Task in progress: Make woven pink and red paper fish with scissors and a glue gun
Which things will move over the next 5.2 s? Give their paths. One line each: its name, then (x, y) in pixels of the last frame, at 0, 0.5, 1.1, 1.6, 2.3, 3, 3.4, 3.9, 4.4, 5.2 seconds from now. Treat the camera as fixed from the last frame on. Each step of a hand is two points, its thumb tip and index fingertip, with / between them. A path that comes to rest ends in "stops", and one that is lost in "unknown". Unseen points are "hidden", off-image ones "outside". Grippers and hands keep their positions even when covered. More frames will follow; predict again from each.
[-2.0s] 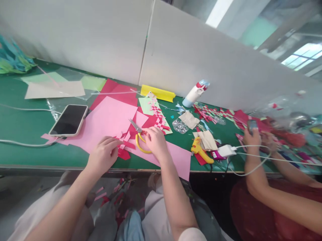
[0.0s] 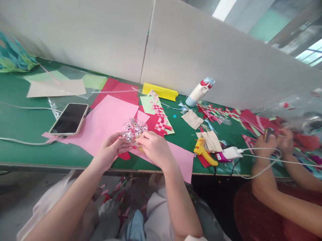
clear bag of googly eyes: (134, 131) (129, 138) (129, 140) (129, 140) (134, 151) (135, 155) (135, 156) (136, 156) (136, 156) (170, 133)
left hand: (127, 137)/(127, 135) (123, 142)/(121, 139) (126, 144)/(124, 141) (126, 144)/(125, 141) (132, 150)/(132, 147) (133, 152)/(134, 149) (132, 152)/(134, 150) (132, 153)/(134, 150) (132, 153)/(134, 150) (169, 129)/(167, 134)
right hand: (140, 143)/(139, 146) (138, 139)/(136, 139) (136, 139)/(135, 142) (136, 139)/(134, 141) (137, 145)/(130, 143) (138, 146)/(135, 149) (140, 146)/(135, 149) (141, 148)/(133, 147) (139, 148)/(134, 150) (183, 138)/(178, 138)

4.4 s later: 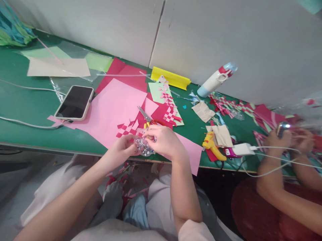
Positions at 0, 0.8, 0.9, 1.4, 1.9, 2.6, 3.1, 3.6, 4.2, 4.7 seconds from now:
clear bag of googly eyes: (144, 146) (180, 124) (184, 123) (188, 130) (191, 130) stops
small googly eye: hidden (194, 128) (199, 129) (195, 130) (160, 127) (132, 137) (126, 144) (124, 145) (126, 143) (128, 143)
left hand: (142, 143)/(143, 140) (180, 120)/(177, 125) (185, 120)/(182, 122) (188, 128)/(185, 126) (165, 129)/(161, 131) (133, 138)/(133, 139) (128, 146)/(128, 147) stops
right hand: (148, 138)/(143, 139) (198, 131)/(192, 130) (203, 132)/(197, 131) (198, 131)/(194, 131) (163, 129)/(160, 128) (136, 136)/(135, 141) (129, 144)/(129, 149) (127, 146)/(127, 150) (129, 144)/(130, 148) (131, 143)/(132, 147)

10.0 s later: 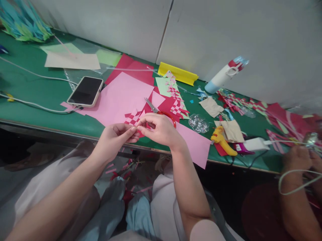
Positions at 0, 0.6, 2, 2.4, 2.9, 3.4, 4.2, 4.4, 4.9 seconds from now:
small googly eye: (136, 126) (137, 127) (132, 126) (133, 124) (129, 121) (127, 120) (130, 120) (129, 119) (127, 123)
left hand: (139, 128)/(138, 131) (140, 129)/(139, 132) (135, 126)/(133, 132) (133, 125)/(134, 132) (128, 125)/(128, 124) (124, 124)/(125, 122) (125, 125)/(129, 122) (125, 124)/(128, 122) (131, 124)/(128, 128)
right hand: (139, 128)/(138, 128) (140, 128)/(141, 130) (135, 127)/(135, 128) (134, 125)/(136, 126) (128, 123)/(130, 123) (131, 121)/(128, 120) (129, 120)/(130, 121) (129, 119)/(128, 120) (131, 126)/(126, 121)

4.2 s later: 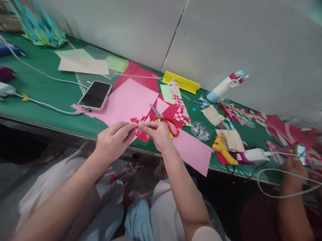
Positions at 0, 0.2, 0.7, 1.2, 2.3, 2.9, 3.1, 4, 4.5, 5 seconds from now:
small googly eye: (138, 125) (138, 124) (135, 128) (140, 128) (141, 132) (138, 130) (138, 131) (138, 130) (138, 129) (140, 128)
left hand: (133, 130)/(137, 127) (133, 128)/(136, 127) (140, 129)/(136, 132) (135, 130)/(138, 128) (137, 136)/(139, 136) (141, 132)/(138, 134) (141, 133)/(138, 134) (141, 130)/(137, 132) (141, 130)/(138, 131) (139, 128)/(138, 128)
right hand: (138, 125)/(137, 126) (138, 125)/(136, 125) (139, 130)/(134, 126) (142, 129)/(139, 127) (141, 133)/(140, 133) (139, 132)/(139, 131) (140, 132)/(139, 131) (139, 132)/(141, 132) (140, 131)/(139, 131) (144, 130)/(140, 129)

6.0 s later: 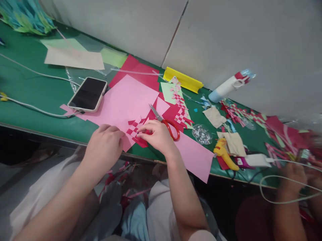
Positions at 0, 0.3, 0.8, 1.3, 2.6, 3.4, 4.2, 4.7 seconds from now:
small googly eye: (138, 133) (131, 132) stops
left hand: (119, 137)/(124, 138) (120, 143)/(125, 142) (120, 143)/(126, 137) (121, 143)/(128, 133) (120, 145)/(128, 135) (120, 145)/(128, 134) (120, 145)/(127, 138) (122, 139)/(125, 136)
right hand: (138, 134)/(137, 134) (132, 132)/(130, 132) (130, 133)/(129, 132) (132, 132)/(129, 132) (131, 131)/(127, 132) (135, 131)/(130, 133) (135, 132)/(128, 132) (138, 130)/(132, 130)

